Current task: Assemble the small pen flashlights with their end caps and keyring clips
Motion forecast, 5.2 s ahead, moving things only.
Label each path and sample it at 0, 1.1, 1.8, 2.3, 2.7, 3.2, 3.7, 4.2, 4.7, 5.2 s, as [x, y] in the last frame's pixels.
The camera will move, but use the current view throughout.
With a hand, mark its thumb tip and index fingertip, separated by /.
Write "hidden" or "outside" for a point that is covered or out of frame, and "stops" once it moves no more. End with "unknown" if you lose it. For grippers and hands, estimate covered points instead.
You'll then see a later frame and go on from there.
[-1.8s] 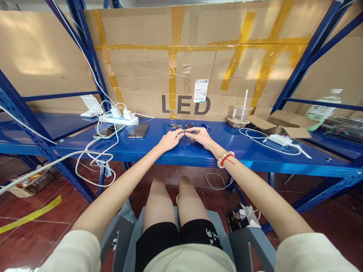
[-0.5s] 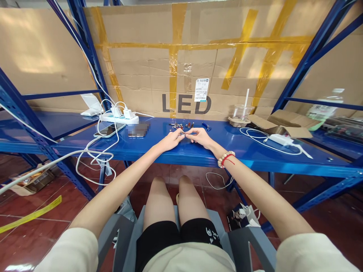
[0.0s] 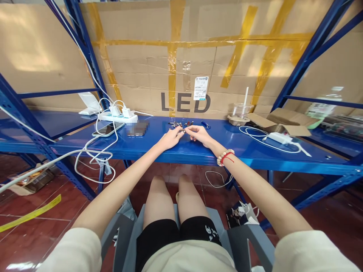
right hand: [182, 129]/[182, 131] [184, 130]/[184, 129] [183, 131]/[184, 130] [182, 135]/[182, 132] [182, 137]/[183, 135] [180, 137]/[185, 138] [181, 133]/[186, 138] [182, 130]/[181, 130] [182, 132]/[182, 131] [182, 133]/[183, 132]

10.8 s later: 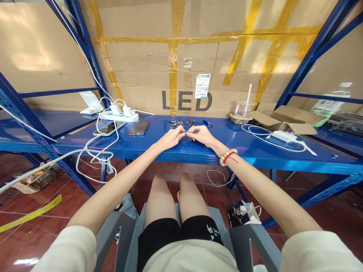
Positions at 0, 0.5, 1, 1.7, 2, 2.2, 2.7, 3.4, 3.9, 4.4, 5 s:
right hand: [184, 134]/[188, 136] [183, 134]/[188, 137] [184, 131]/[189, 137] [183, 130]/[186, 131] [183, 131]/[184, 130] [183, 131]/[184, 130] [185, 129]/[185, 127] [184, 134]/[185, 133] [184, 133]/[188, 134] [183, 133]/[188, 137] [185, 132]/[187, 132]

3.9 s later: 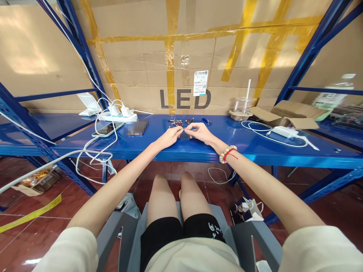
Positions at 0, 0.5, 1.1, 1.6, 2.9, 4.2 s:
right hand: [183, 132]/[187, 133] [182, 132]/[187, 136] [184, 130]/[186, 131] [183, 134]/[189, 135] [182, 129]/[183, 128] [178, 120]/[175, 121]

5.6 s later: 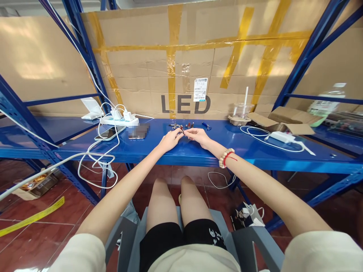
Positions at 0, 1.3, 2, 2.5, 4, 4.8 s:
right hand: [183, 133]/[184, 133] [185, 134]/[184, 132] [183, 136]/[184, 137] [182, 136]/[185, 138] [182, 127]/[182, 124] [179, 127]/[177, 127]

